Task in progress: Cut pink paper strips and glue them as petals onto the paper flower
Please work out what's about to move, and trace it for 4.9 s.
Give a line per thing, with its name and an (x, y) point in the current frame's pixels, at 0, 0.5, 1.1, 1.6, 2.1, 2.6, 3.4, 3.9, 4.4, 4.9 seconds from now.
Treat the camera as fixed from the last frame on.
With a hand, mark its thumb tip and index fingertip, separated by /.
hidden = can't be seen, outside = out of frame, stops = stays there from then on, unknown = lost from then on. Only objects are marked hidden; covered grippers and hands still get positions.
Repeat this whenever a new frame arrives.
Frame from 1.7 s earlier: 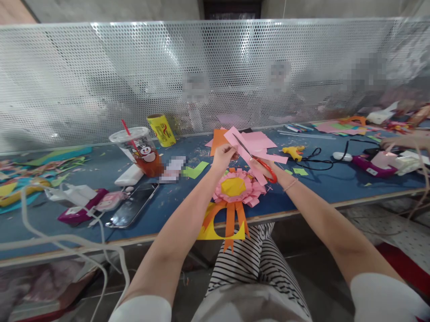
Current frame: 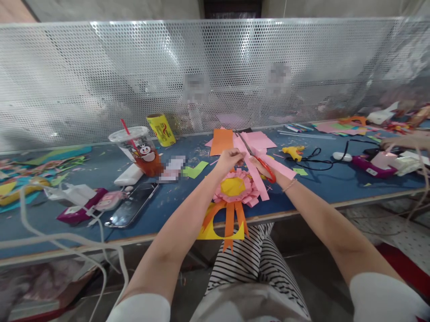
red-handled scissors: (257, 158) (256, 158) (252, 158) (257, 167) stops
pink paper petal strip: (251, 166) (253, 167) (230, 158) (232, 157) (231, 156) (237, 161) (238, 169) stops
long pink paper strip: (274, 165) (277, 167) (265, 174) (271, 192) stops
yellow glue gun: (294, 152) (294, 152) (294, 152) (294, 152) (296, 151) (297, 132) (265, 147) stops
left hand: (249, 153)/(243, 159) (250, 157)/(245, 161) (224, 144)/(221, 147) (228, 145)/(226, 149) (227, 144)/(223, 146) (237, 159)/(236, 161) (240, 158)/(239, 161) stops
right hand: (247, 157)/(242, 157) (248, 157)/(247, 162) (251, 163)/(254, 157) (273, 152)/(276, 148) (294, 156)/(302, 150) (289, 139)/(291, 140) (260, 156)/(260, 156) stops

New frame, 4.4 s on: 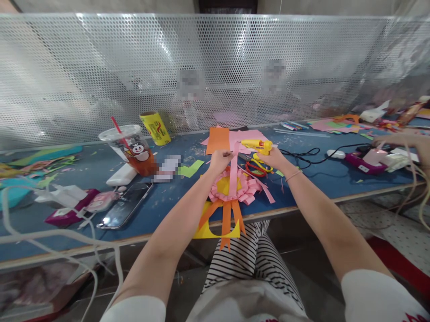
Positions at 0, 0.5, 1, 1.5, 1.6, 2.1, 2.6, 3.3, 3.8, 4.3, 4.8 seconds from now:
pink paper petal strip: (234, 167) (234, 167) (233, 164) (230, 161) (230, 157) (237, 156) (244, 159) (246, 158) (242, 156) (247, 153) (249, 155)
yellow glue gun: (259, 146) (259, 144) (292, 143) (290, 152) stops
left hand: (235, 155)/(234, 158) (235, 154)/(234, 157) (232, 150)/(229, 151) (228, 147)/(224, 149) (229, 148)/(225, 149) (234, 149)/(232, 149) (241, 157)/(243, 152) (244, 158)/(248, 153) (243, 151)/(240, 153) (247, 159)/(243, 161) (249, 161)/(244, 164)
right hand: (258, 156)/(257, 156) (258, 155)/(256, 154) (287, 152)/(295, 145) (238, 172)/(232, 172) (236, 176)/(232, 176) (240, 158)/(242, 162) (245, 150)/(249, 157) (247, 150)/(251, 155) (248, 148)/(249, 150) (252, 147)/(255, 146) (252, 147)/(256, 149)

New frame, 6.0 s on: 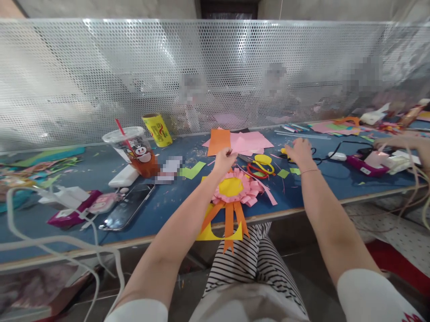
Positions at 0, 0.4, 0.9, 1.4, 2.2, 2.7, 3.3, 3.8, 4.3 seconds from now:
pink paper petal strip: (235, 148) (236, 148) (237, 148) (238, 148) (237, 148) (237, 148) (234, 144) (247, 148) (248, 151)
yellow glue gun: (287, 152) (288, 153) (271, 140) (265, 147) (265, 147) (271, 141) (307, 152) stops
left hand: (237, 154)/(234, 156) (234, 154)/(232, 157) (234, 155)/(233, 159) (234, 155)/(233, 158) (234, 155)/(234, 158) (234, 154)/(232, 157) (233, 149)/(233, 150) (243, 164)/(251, 158) (232, 181)/(226, 176)
right hand: (282, 146)/(291, 144) (287, 159)/(295, 153) (266, 147)/(266, 149) (259, 154)/(258, 152) (260, 155)/(259, 152) (266, 149)/(266, 147) (287, 155)/(292, 148) (250, 154)/(251, 153) (249, 159)/(252, 157)

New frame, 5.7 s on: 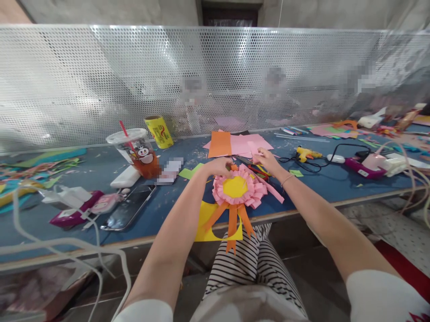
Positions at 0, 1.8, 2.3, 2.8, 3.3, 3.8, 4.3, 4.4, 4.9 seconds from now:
pink paper petal strip: (253, 149) (248, 154) (252, 154) (253, 151) (255, 147) (258, 146) (267, 142) (267, 142) (268, 137)
pink and yellow paper flower with orange ribbons: (235, 187) (234, 183) (234, 182) (236, 181) (238, 180) (240, 182) (239, 169) (238, 163) (233, 149)
left hand: (232, 178)/(233, 171) (232, 173)/(231, 166) (233, 172)/(232, 162) (233, 170)/(235, 158) (234, 169)/(234, 158) (234, 174)/(236, 163) (231, 163)/(230, 153) (230, 160)/(228, 151) (224, 149)/(220, 141)
right hand: (252, 156)/(256, 156) (250, 158)/(253, 160) (253, 153)/(256, 157) (255, 150)/(255, 156) (258, 149)/(258, 152) (260, 148)/(260, 151) (268, 143)/(269, 145) (270, 142)/(270, 145) (270, 142)/(272, 143)

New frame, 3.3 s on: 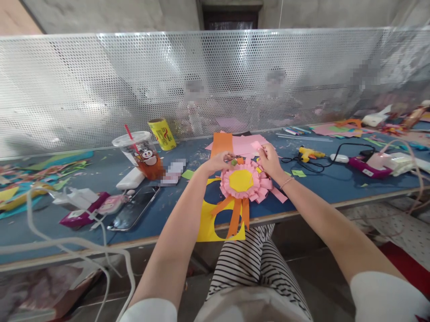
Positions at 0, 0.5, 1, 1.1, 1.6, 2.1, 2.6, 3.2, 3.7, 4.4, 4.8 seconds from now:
pink paper petal strip: (257, 148) (260, 147) (269, 143) (269, 142) (269, 137) (274, 135) (265, 142) (265, 145) (255, 127) (250, 123) (249, 123)
pink and yellow paper flower with orange ribbons: (241, 181) (242, 183) (241, 170) (240, 164) (235, 149) (236, 143) (239, 143) (243, 147) (244, 149) (241, 151) (241, 151)
left hand: (236, 170)/(236, 159) (236, 175)/(239, 163) (233, 164)/(232, 154) (232, 161)/(230, 151) (226, 150)/(222, 143) (222, 149)/(227, 148) (231, 152)/(234, 154) (229, 151)/(233, 153) (232, 152)/(228, 148) stops
right hand: (260, 150)/(260, 152) (262, 149)/(262, 151) (270, 143)/(271, 146) (271, 143)/(272, 145) (272, 142)/(274, 143) (277, 142)/(275, 135) (266, 147)/(261, 141) (268, 147)/(265, 144) (254, 130)/(252, 128) (243, 130)/(247, 122) (243, 136)/(245, 128)

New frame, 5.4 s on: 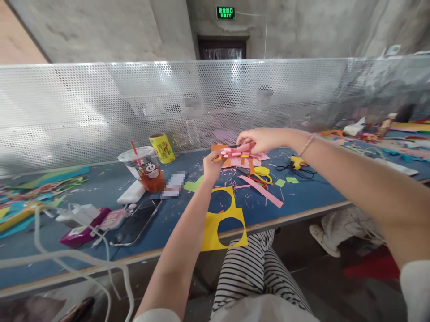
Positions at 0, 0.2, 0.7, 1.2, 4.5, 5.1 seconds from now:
pink paper petal strip: (246, 147) (254, 154) (270, 154) (270, 154) (231, 121) (245, 144)
pink and yellow paper flower with orange ribbons: (240, 156) (239, 154) (252, 155) (253, 156) (231, 146) (236, 156)
left hand: (227, 158)/(226, 154) (230, 157)/(232, 156) (242, 166)/(244, 166) (241, 166)/(246, 164) (223, 155)/(220, 154) (220, 161)/(223, 160)
right hand: (251, 156)/(239, 149) (262, 166)/(244, 155) (278, 181)/(262, 168) (281, 178)/(259, 164) unknown

